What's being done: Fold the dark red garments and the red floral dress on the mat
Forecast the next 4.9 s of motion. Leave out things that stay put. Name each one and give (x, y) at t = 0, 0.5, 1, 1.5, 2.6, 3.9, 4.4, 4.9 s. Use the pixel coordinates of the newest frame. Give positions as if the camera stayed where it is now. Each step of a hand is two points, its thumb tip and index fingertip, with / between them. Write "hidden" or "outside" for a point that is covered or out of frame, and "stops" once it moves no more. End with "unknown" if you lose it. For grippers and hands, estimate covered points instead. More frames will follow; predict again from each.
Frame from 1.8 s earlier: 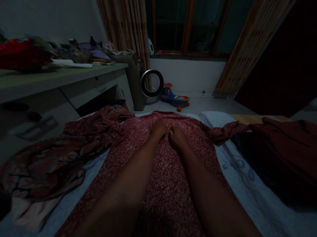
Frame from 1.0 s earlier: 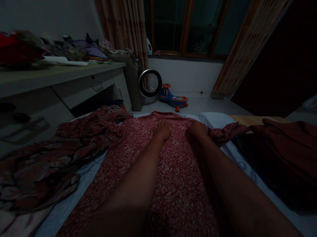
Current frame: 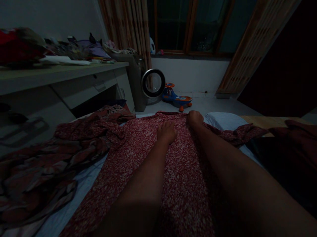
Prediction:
red floral dress: (170, 165) (171, 164) (171, 163) (171, 163) (165, 164) (168, 169) stops
left hand: (176, 130)/(174, 123) (177, 131)/(172, 123) (172, 127)/(173, 126) (174, 125)/(175, 125) (162, 126)/(157, 120) (182, 135)/(175, 126) stops
right hand: (191, 116)/(190, 116) (181, 119)/(181, 118) (180, 121)/(184, 119) (183, 118)/(181, 118) (183, 122)/(183, 122) unknown

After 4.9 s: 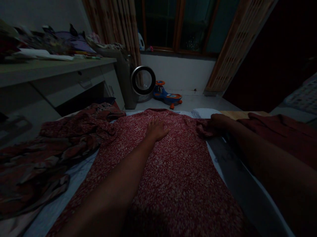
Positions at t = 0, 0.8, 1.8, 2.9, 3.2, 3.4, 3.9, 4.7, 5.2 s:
left hand: (169, 129)/(163, 122) (169, 129)/(163, 121) (160, 124)/(161, 123) (173, 125)/(175, 124) (174, 121)/(175, 118) (176, 126)/(177, 125) (176, 121)/(179, 118) (140, 119)/(141, 117) (135, 132)/(136, 128)
right hand: (207, 123)/(211, 122) (208, 121)/(216, 118) (166, 134)/(165, 128) (174, 134)/(180, 127) (174, 134)/(180, 127) (175, 134)/(180, 126) (174, 134)/(180, 127) (174, 134)/(179, 128) (172, 137)/(173, 134)

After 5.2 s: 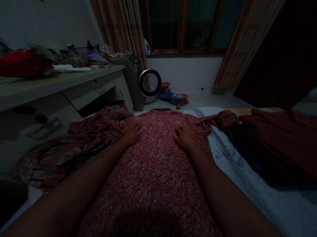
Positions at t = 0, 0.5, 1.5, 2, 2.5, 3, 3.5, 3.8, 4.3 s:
red floral dress: (156, 158) (156, 160) (159, 180) (159, 179) (159, 185) (158, 185) (158, 186) (159, 183) (159, 180)
left hand: (141, 130)/(142, 127) (139, 144)/(140, 138) (117, 196)/(122, 179) outside/(171, 207) (117, 236)/(121, 209) outside/(124, 207) (103, 213)/(103, 192) (123, 183)/(121, 169) (155, 224)/(156, 196)

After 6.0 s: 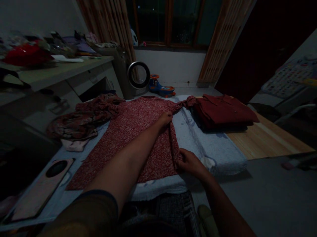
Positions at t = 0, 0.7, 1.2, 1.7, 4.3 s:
red floral dress: (139, 130) (129, 132) (129, 132) (133, 135) (145, 137)
right hand: (178, 161)/(176, 158) (156, 169)/(152, 168) (153, 170)/(149, 170) (170, 159)/(166, 158) (167, 119)/(164, 118)

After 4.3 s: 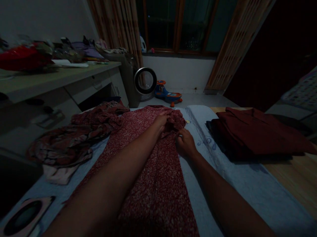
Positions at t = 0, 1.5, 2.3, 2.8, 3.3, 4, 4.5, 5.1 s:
red floral dress: (151, 161) (148, 156) (156, 152) (155, 152) (154, 154) (146, 157) (140, 157) (137, 160)
right hand: (180, 138)/(175, 136) (170, 136)/(167, 131) (173, 136)/(168, 129) (172, 137)/(168, 131) (172, 136)/(168, 131) (172, 136)/(169, 131) (171, 138)/(169, 135) (175, 165)/(174, 152)

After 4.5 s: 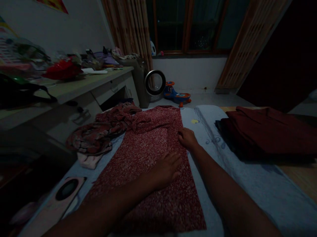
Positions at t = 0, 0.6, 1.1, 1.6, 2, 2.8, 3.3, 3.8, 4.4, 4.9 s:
red floral dress: (151, 151) (149, 153) (149, 157) (149, 156) (149, 155) (149, 155) (150, 153) stops
left hand: (180, 174)/(185, 160) (177, 191)/(182, 176) (175, 188)/(183, 178) (195, 206)/(199, 189) (194, 208)/(199, 191) (195, 208)/(201, 191) (187, 158)/(193, 155) (187, 151)/(188, 147) (186, 153)/(186, 151) (186, 153)/(185, 141)
right hand: (180, 136)/(177, 133) (184, 160)/(182, 148) (188, 206)/(189, 173) (194, 181)/(190, 164) (188, 158)/(182, 149) (181, 152)/(186, 140) (184, 143)/(188, 138) (184, 141)/(188, 135) (183, 127)/(190, 126) (180, 131)/(176, 127)

